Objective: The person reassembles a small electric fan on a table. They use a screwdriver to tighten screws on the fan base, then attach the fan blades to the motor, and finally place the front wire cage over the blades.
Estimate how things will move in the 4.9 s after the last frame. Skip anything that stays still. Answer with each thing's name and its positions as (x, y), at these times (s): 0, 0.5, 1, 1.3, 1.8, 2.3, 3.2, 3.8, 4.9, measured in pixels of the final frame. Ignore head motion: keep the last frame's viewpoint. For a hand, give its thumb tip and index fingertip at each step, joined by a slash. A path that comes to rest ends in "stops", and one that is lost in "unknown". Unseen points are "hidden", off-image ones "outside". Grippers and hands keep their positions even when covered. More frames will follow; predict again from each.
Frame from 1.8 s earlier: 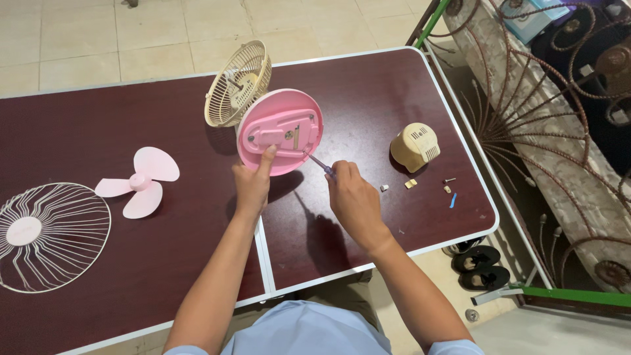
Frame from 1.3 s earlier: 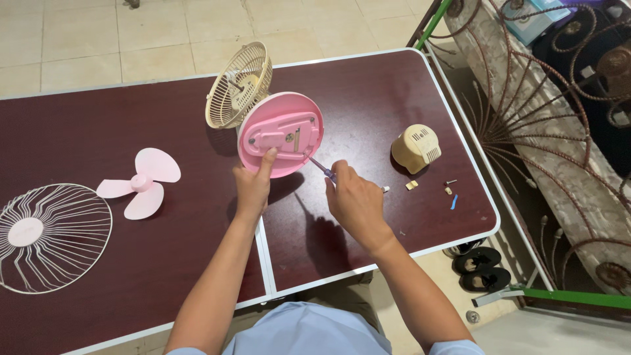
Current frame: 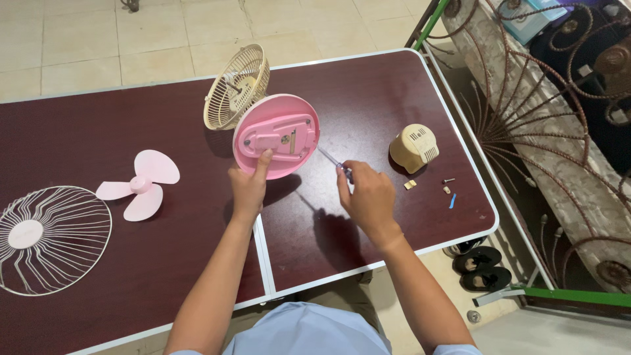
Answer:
cream fan body with pink base: (255, 112) (255, 113) (256, 116) (259, 119) (259, 118) (262, 122) (270, 115) (263, 113) (271, 112)
blue-handled screwdriver: (341, 167) (361, 156) (355, 157) (360, 164) stops
left hand: (268, 152)/(267, 146) (266, 156)/(260, 148) (264, 162)/(257, 151) (264, 167)/(257, 156) (268, 173)/(258, 157) (271, 181)/(268, 163) (274, 187)/(277, 165) (272, 186)/(275, 166) (265, 183)/(279, 168)
right hand: (338, 170)/(344, 166) (365, 161)/(367, 157) (350, 164)/(360, 140) (308, 180)/(320, 126) (299, 176)/(309, 131) (298, 174)/(313, 148) (303, 161)/(320, 156) (302, 172)/(316, 149) (312, 186)/(316, 161)

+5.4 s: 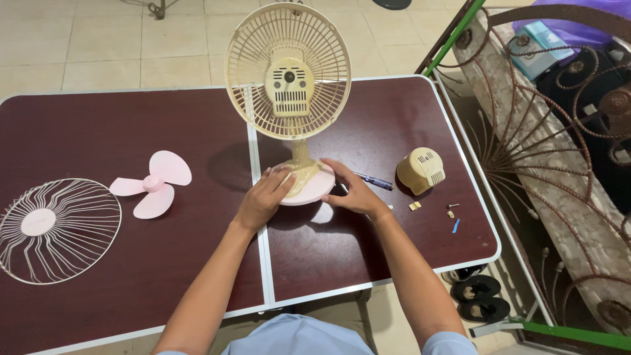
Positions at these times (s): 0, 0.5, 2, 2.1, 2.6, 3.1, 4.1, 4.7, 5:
cream fan body with pink base: (295, 123) (299, 126) (302, 139) (304, 139) (307, 146) (308, 147) (299, 137) (298, 136) (291, 131)
left hand: (280, 189)/(292, 176) (292, 212)/(295, 178) (294, 217)/(294, 180) (294, 214)/(295, 179) (293, 213)/(295, 179) (289, 212)/(293, 178) (260, 190)/(277, 174) (250, 192)/(273, 171) (252, 192)/(264, 167)
right hand: (324, 201)/(322, 163) (323, 204)/(318, 173) (320, 208)/(315, 176) (319, 207)/(315, 175) (317, 206)/(314, 176) (312, 206)/(315, 179) (291, 216)/(300, 184) (286, 221)/(295, 187) (284, 210)/(289, 183)

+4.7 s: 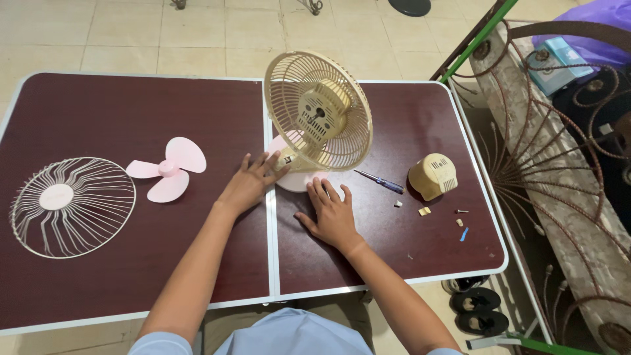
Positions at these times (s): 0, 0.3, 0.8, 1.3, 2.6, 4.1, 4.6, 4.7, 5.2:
cream fan body with pink base: (314, 133) (308, 120) stops
pink fan blades: (168, 169) (168, 169) (168, 169) (168, 169) (183, 162) (233, 148) (250, 137) (253, 134) (271, 120)
left hand: (264, 185)/(289, 166) (267, 185)/(281, 161) (231, 187)/(233, 160) (175, 203)/(161, 174) (159, 186)/(154, 171) (210, 170)/(198, 143) (227, 159)/(218, 131) (233, 157)/(225, 128) (261, 149)/(245, 115)
right hand: (298, 216)/(310, 184) (297, 205)/(305, 179) (273, 191)/(275, 165) (214, 194)/(210, 168) (189, 191)/(180, 165) (225, 157)/(230, 122) (256, 151)/(260, 120) (265, 149)/(268, 121) (303, 142)/(312, 116)

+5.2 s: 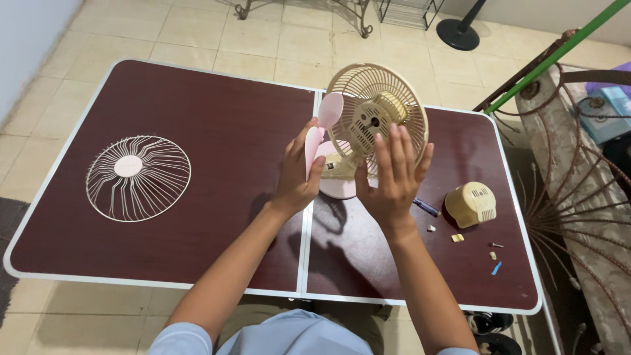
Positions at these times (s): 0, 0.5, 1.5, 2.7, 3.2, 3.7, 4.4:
pink fan blades: (321, 131) (336, 129) (347, 124) (357, 127) (353, 126) (348, 123) (355, 124)
left hand: (321, 158)/(313, 124) (337, 155)/(329, 123) (354, 148)/(345, 122) (368, 164)/(349, 122) (369, 169)/(346, 122) (359, 172)/(343, 120) (370, 174)/(354, 125)
right hand: (364, 157)/(380, 134) (438, 155)/(447, 123) (426, 145)/(412, 124) (401, 148)/(415, 119) (392, 147)/(406, 119) (393, 147)/(401, 116) (393, 148)/(400, 123)

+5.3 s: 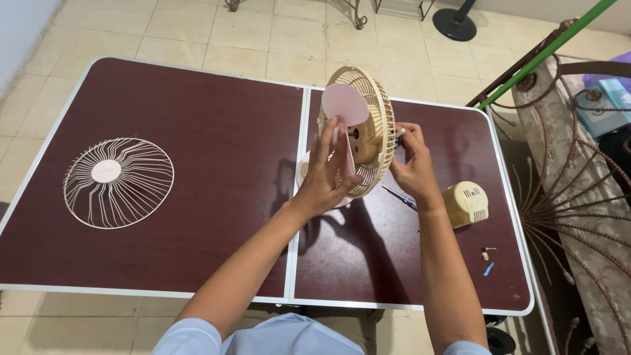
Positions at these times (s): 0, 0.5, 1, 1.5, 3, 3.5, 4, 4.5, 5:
cream fan body with pink base: (359, 146) (360, 146) (361, 147) (357, 150) (355, 159) stops
pink fan blades: (343, 125) (344, 126) (345, 127) (342, 135) (338, 144) stops
left hand: (360, 178)/(348, 128) (359, 181)/(346, 128) (359, 182)/(345, 128) (341, 196)/(345, 156) (333, 175)/(331, 136) (318, 171)/(314, 132) (278, 166)/(268, 127) (233, 172)/(215, 132) (210, 187)/(183, 145)
right hand: (381, 150)/(386, 127) (382, 150)/(385, 127) (381, 148)/(385, 125) (384, 152)/(387, 127) (405, 157)/(417, 125) (367, 156)/(377, 128) (296, 172)/(296, 142) (257, 170)/(252, 139) (233, 175)/(224, 145)

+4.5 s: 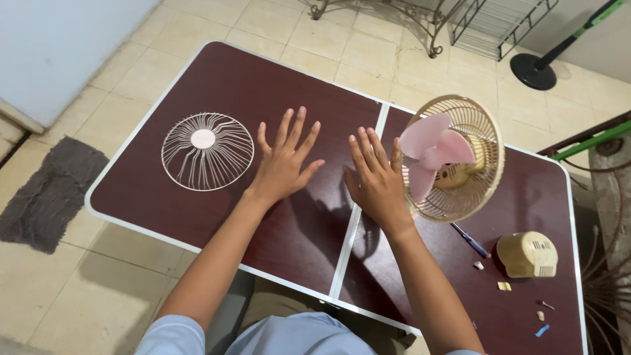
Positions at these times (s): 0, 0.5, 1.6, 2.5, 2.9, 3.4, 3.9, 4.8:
white wire front cage: (207, 150) (207, 150) (207, 150) (218, 158) (219, 158) (221, 161) (232, 155) (267, 133)
left hand: (322, 164)/(318, 124) (296, 173)/(284, 130) (247, 194)/(221, 142) (241, 193)/(226, 148) (240, 193)/(227, 153) (237, 201)/(219, 146) (235, 188)/(221, 137) (265, 164)/(264, 125)
right hand: (347, 168)/(353, 138) (319, 167)/(321, 138) (260, 178)/(257, 151) (242, 183)/(241, 153) (243, 183)/(247, 158) (242, 184)/(249, 163) (246, 175)/(256, 156) (274, 151)/(283, 136)

